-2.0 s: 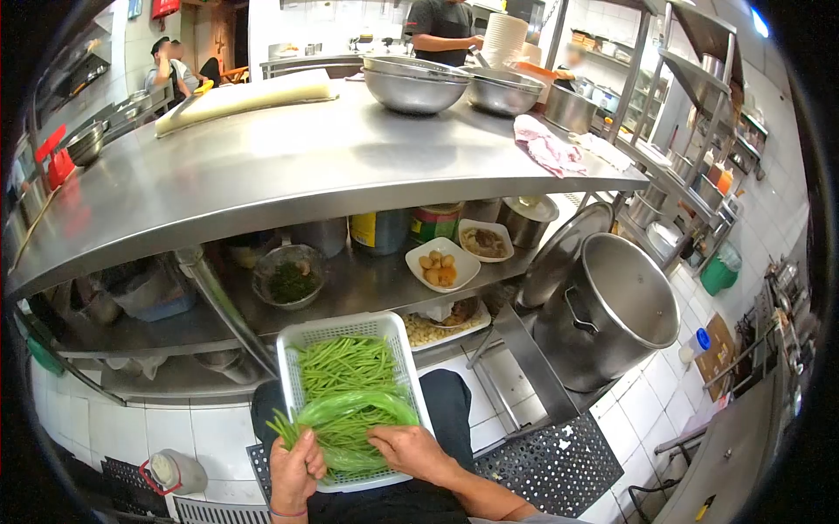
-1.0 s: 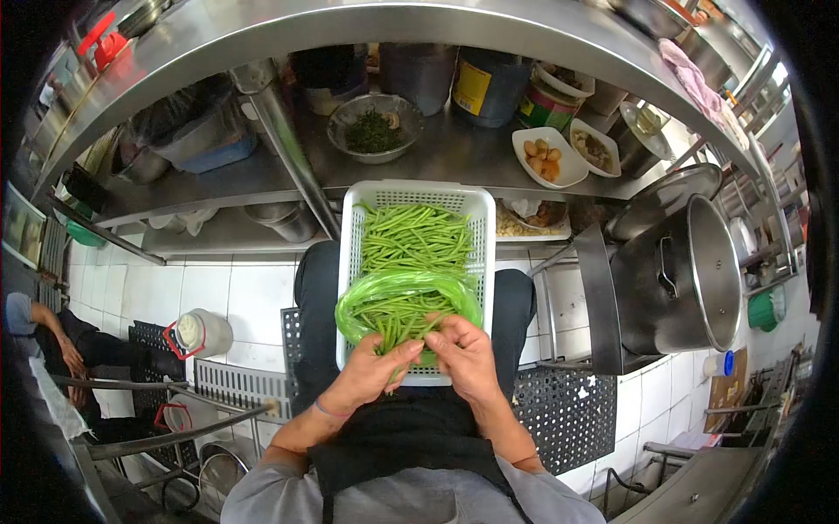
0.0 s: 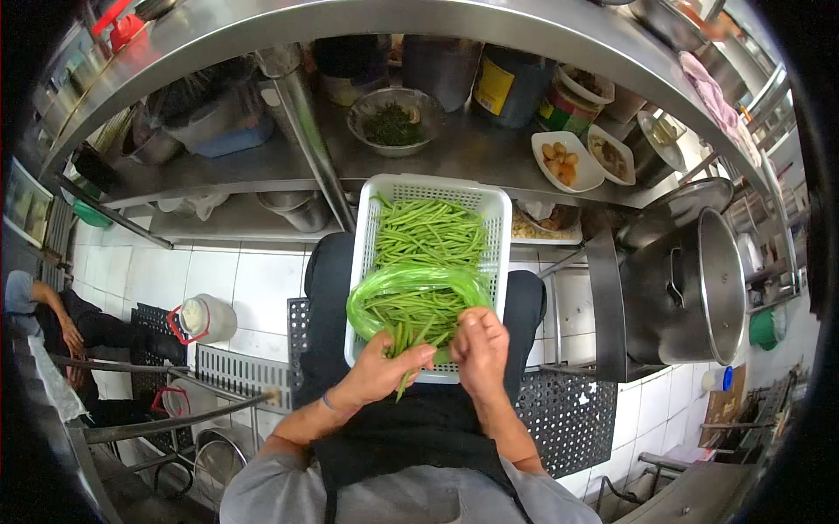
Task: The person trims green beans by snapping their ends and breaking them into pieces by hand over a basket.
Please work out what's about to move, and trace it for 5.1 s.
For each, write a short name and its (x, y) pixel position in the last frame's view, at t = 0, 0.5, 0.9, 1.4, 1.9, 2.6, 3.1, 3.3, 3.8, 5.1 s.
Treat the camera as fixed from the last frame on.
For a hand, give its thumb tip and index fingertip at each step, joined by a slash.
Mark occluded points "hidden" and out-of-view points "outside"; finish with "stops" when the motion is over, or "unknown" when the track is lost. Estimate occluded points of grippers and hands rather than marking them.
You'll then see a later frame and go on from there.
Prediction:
bunch of green beans: (404, 351) (374, 321) (405, 349) (367, 328) (382, 328) (366, 321) (384, 330) (386, 333) (372, 323) (350, 306)
left hand: (429, 345)/(431, 356) (401, 314)/(403, 319) (437, 353)/(423, 352) (381, 322)/(387, 343) (410, 330)/(408, 325) (390, 319)/(394, 332) (409, 335)/(407, 346) (410, 336)/(405, 352) (400, 320)/(406, 335) (358, 300)/(358, 329)
right hand: (467, 317)/(459, 322) (440, 341)/(426, 339) (437, 341)/(434, 338) (449, 314)/(448, 306) (438, 342)/(443, 335) (429, 345)/(425, 333) (443, 328)/(441, 311) (441, 330)/(435, 317) (478, 326)/(472, 331) (463, 326)/(461, 350)

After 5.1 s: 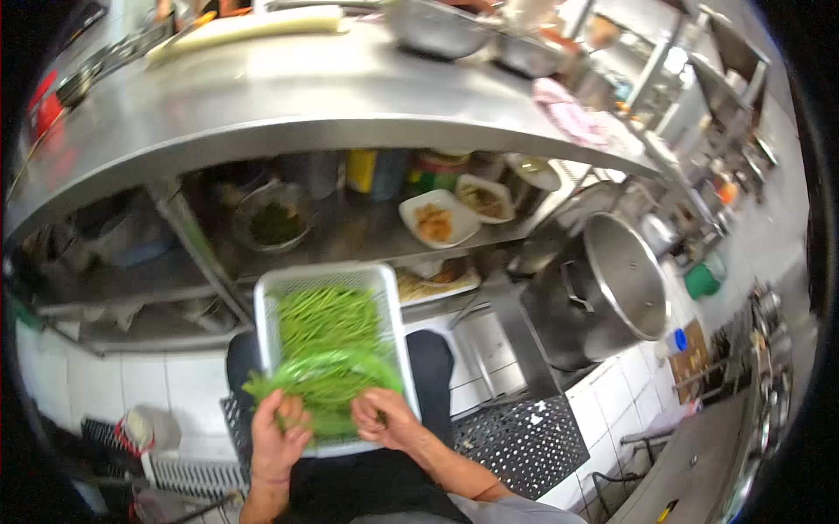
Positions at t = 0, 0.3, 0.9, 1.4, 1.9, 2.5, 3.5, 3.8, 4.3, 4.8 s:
bunch of green beans: (267, 396) (272, 403) (275, 401) (287, 406) (327, 425) (313, 432) (292, 408) (276, 402) (261, 402) (282, 411)
left hand: (273, 389)/(280, 414) (266, 390)/(275, 413) (279, 400)/(294, 389) (316, 409)/(315, 404) (347, 426)/(347, 415) (337, 436)/(333, 426) (319, 408)/(314, 404) (303, 403)/(303, 398) (287, 398)/(285, 393) (313, 410)/(310, 405)
right hand: (369, 393)/(376, 414) (356, 374)/(355, 387) (337, 376)/(340, 369) (348, 388)/(351, 381) (363, 415)/(362, 404) (362, 429)/(358, 424) (340, 430)/(328, 440) (347, 423)/(338, 433) (349, 418)/(338, 424) (340, 419)/(343, 424)

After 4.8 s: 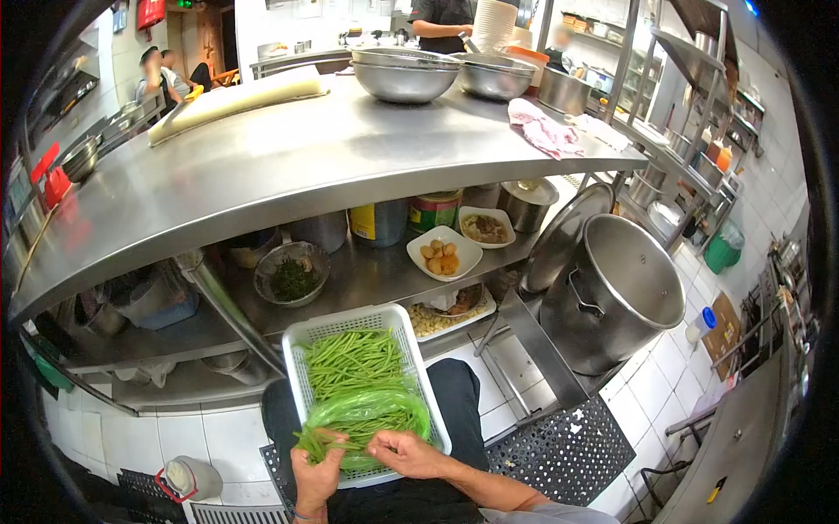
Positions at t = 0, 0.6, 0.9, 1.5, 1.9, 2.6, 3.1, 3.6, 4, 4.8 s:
bunch of green beans: (315, 447) (322, 452) (331, 451) (325, 443) (330, 432) (311, 430) (325, 432) (305, 429) (329, 433) (355, 466)
left hand: (343, 443)/(341, 439) (326, 453)/(334, 462) (339, 452)/(349, 440) (335, 438)/(337, 428) (354, 439)/(352, 426) (340, 427)/(336, 423) (355, 426)/(351, 431) (331, 420)/(328, 431) (353, 431)/(361, 422) (391, 465)/(385, 446)
right hand: (371, 449)/(373, 454) (404, 413)/(403, 426) (392, 417)/(390, 426) (375, 426)/(377, 414) (370, 426)/(375, 422) (374, 427)/(369, 419) (388, 431)/(389, 427) (425, 433)/(425, 435) (386, 444)/(379, 444) (397, 431)/(391, 436)

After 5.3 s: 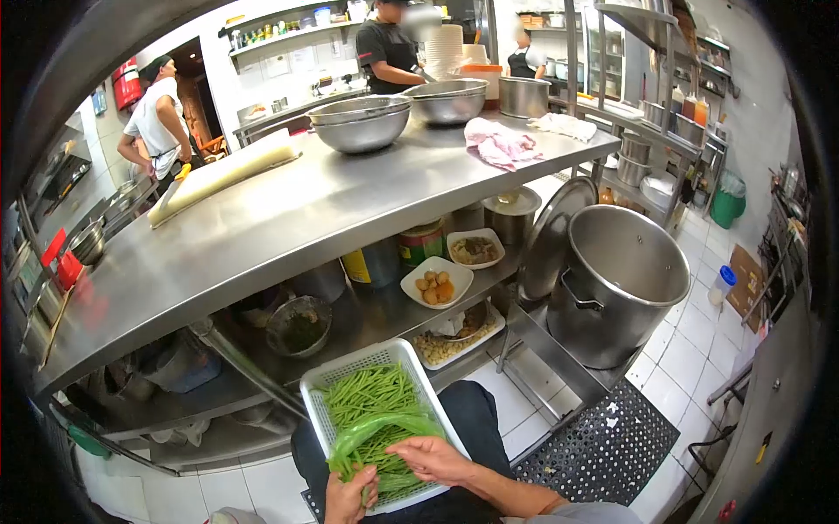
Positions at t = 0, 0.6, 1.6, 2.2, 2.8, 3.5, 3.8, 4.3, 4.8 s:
bunch of green beans: (349, 473) (366, 476) (319, 465) (320, 470) (361, 479) (341, 471) (350, 491) (362, 479) (355, 484)
left hand: (372, 467)/(370, 470) (384, 467)/(380, 471) (332, 460)/(336, 469) (347, 463)/(341, 467) (382, 468)/(380, 466) (367, 463)/(363, 460) (376, 479)/(370, 477) (383, 475)/(378, 481) (376, 478)/(372, 482)
right hand: (405, 452)/(389, 452) (395, 473)/(395, 471) (379, 452)/(391, 452) (407, 455)/(412, 446) (396, 474)/(391, 485) (405, 470)/(401, 476) (421, 448)/(418, 452) (399, 472)/(391, 467) (413, 476)/(407, 477)

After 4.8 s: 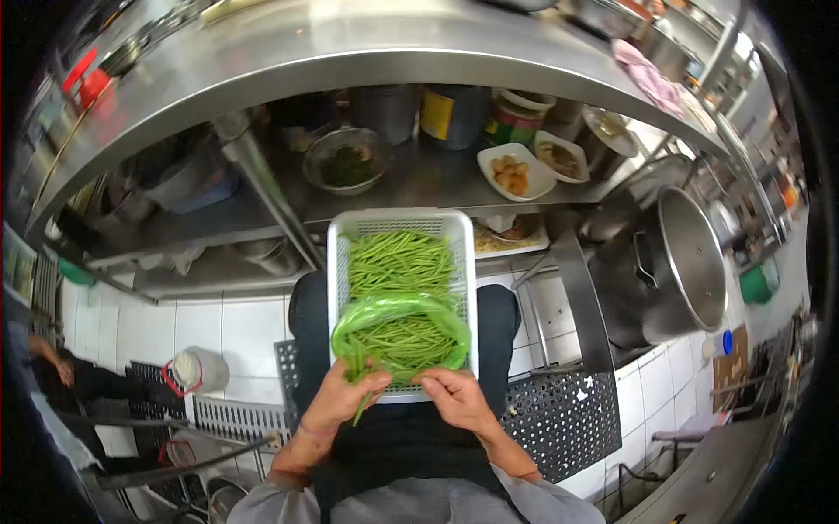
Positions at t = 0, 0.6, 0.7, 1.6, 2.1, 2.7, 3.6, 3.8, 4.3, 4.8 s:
bunch of green beans: (359, 372) (403, 404) (391, 398) hidden hidden hidden hidden hidden hidden hidden
left hand: (386, 372)/(378, 375) (427, 424)/(415, 418) (421, 412)/(412, 414) (386, 296)/(380, 257) (378, 335)/(357, 300) (342, 317)/(336, 307) (327, 320)/(326, 318) (359, 329)/(332, 298) (361, 299)/(364, 297) (376, 323)/(377, 313)
right hand: (424, 381)/(416, 379) (450, 362)/(443, 369) (483, 361)/(469, 368) (481, 377)/(479, 398) (486, 348)/(477, 373) (543, 347)/(543, 352) (429, 245)/(427, 231) (426, 329)/(445, 284) (441, 305)/(441, 299) (439, 305)/(449, 275)

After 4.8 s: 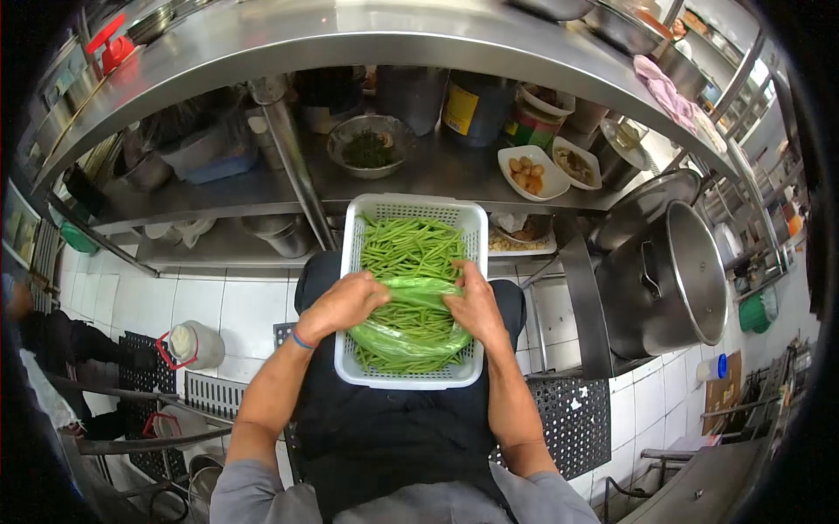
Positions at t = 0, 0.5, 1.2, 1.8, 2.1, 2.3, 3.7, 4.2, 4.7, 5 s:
a few green beans: hidden hidden hidden hidden hidden hidden (442, 366) (404, 339) (406, 353) (409, 348)
left hand: (386, 306)/(387, 296) (396, 277)/(379, 289) (387, 337)/(390, 333) (399, 337)/(402, 331) (391, 331)/(398, 330) (384, 330)/(392, 330) (444, 385)/(443, 385) (413, 339)/(405, 336) (411, 349)/(406, 343) (402, 340)/(400, 338)
right hand: (450, 293)/(462, 264) (408, 313)/(407, 295) (418, 337)/(411, 314) (425, 340)/(420, 327) (426, 331)/(426, 319) (428, 336)/(425, 325) (470, 323)/(468, 324) (417, 358)/(407, 356) (417, 364)/(415, 363) (427, 364)/(427, 366)

